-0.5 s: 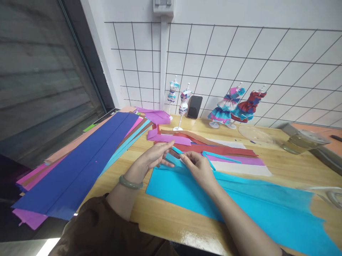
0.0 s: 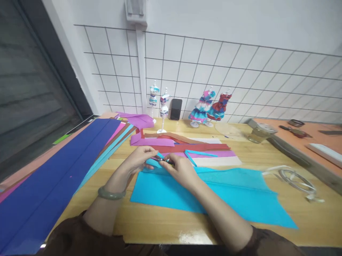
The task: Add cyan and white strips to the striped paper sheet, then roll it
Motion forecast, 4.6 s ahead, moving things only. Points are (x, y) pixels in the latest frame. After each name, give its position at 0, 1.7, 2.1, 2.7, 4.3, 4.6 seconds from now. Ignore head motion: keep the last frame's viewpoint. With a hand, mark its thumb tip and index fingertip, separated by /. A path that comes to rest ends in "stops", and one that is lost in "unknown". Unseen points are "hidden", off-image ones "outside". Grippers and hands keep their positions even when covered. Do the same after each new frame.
wide cyan paper sheet: (219, 192) (223, 190) (207, 186) (209, 188) (102, 154) (102, 154)
narrow cyan paper strip: (188, 153) (271, 197) (249, 204) (228, 211) (268, 197) (250, 192)
yellow and black thread snips: (167, 160) (248, 200) (248, 200) (248, 200) (276, 187) (273, 183)
left hand: (162, 151)/(159, 156) (186, 199)/(188, 195) (183, 194)/(183, 176) (190, 194)/(181, 182) (122, 176)/(124, 169) unknown
right hand: (162, 162)/(164, 162) (290, 204)/(276, 199) unknown

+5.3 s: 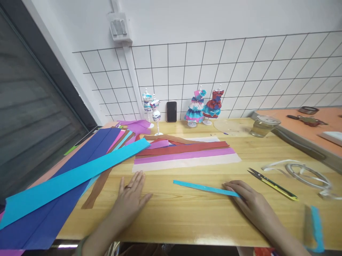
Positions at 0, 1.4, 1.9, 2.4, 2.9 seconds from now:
narrow cyan paper strip: (222, 191) (184, 180) (179, 164) (177, 154) (176, 152)
left hand: (149, 195)/(147, 175) (170, 190)/(176, 173) (146, 156)/(151, 154) (144, 155)/(147, 153) (137, 155)/(144, 152)
right hand: (231, 194)/(223, 188) (192, 182)/(187, 180) (209, 177)/(212, 182) (223, 153)/(227, 161) (223, 148)/(222, 149)

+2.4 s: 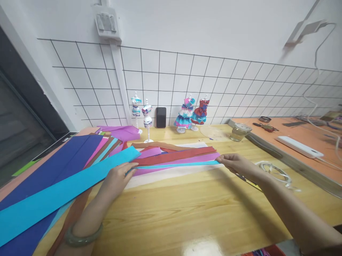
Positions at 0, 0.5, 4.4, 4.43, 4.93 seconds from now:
narrow cyan paper strip: (175, 164) (173, 161) (158, 169) stops
white tape roll: (274, 173) (274, 173) (264, 158) (263, 158) (242, 133)
left hand: (137, 168)/(139, 164) (127, 168)/(134, 163) (137, 170)/(142, 168) (137, 170)/(142, 168) (141, 171)/(146, 167)
right hand: (218, 159)/(221, 166) (213, 153)/(212, 155) (256, 154)/(260, 147) (256, 154)/(259, 146) (254, 142)/(253, 125)

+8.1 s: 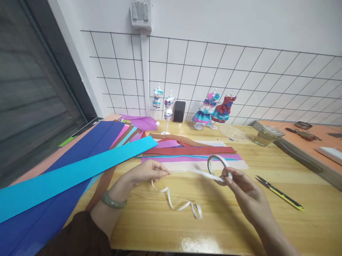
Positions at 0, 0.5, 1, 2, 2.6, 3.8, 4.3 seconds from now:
yellow and black thread snips: (279, 193) (279, 193) (279, 193) (279, 193) (279, 193) (272, 185) (236, 218)
white tape roll: (219, 170) (233, 174) (226, 175) (218, 185) (230, 181) (225, 178) (225, 178)
curly white tape end piece: (179, 208) (138, 155) (136, 182) (136, 179) stops
left hand: (169, 175)/(169, 177) (135, 146)/(134, 150) (186, 188)/(185, 198) (183, 192)/(181, 197) (184, 185)/(180, 192) (181, 184)/(180, 189) (179, 185)/(175, 191)
right hand: (227, 179)/(223, 171) (237, 181)/(235, 171) (234, 193)/(229, 178) (222, 193)/(214, 175) (234, 178)/(234, 172) (273, 189)/(272, 180) (233, 206)/(222, 215)

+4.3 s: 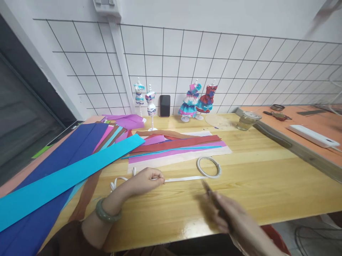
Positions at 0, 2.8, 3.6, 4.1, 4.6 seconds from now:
yellow and black thread snips: (216, 203) (261, 174) stops
right hand: (215, 192)/(207, 201) (207, 174)/(205, 164) (210, 185)/(199, 178) (207, 182)/(199, 176) (205, 180)/(198, 174)

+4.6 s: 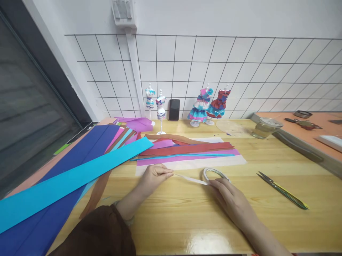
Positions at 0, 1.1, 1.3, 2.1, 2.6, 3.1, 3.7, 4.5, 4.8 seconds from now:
white tape roll: (215, 178) (221, 179) (220, 178) (221, 178) (220, 179) (212, 179) (201, 172) (196, 181) (195, 182)
left hand: (173, 174)/(175, 173) (167, 172)/(165, 176) (165, 168)/(161, 174) (170, 176)/(170, 178) (167, 176)/(163, 179) (148, 166)/(146, 169) (149, 165)/(147, 168) (136, 173)/(133, 175) (132, 178)/(128, 178)
right hand: (215, 191)/(208, 183) (218, 189)/(210, 180) (220, 189)/(212, 181) (219, 187)/(213, 180) (216, 185)/(215, 177) (193, 169)/(202, 172) (191, 161)/(195, 165) (184, 168)/(184, 172) (179, 170)/(188, 173)

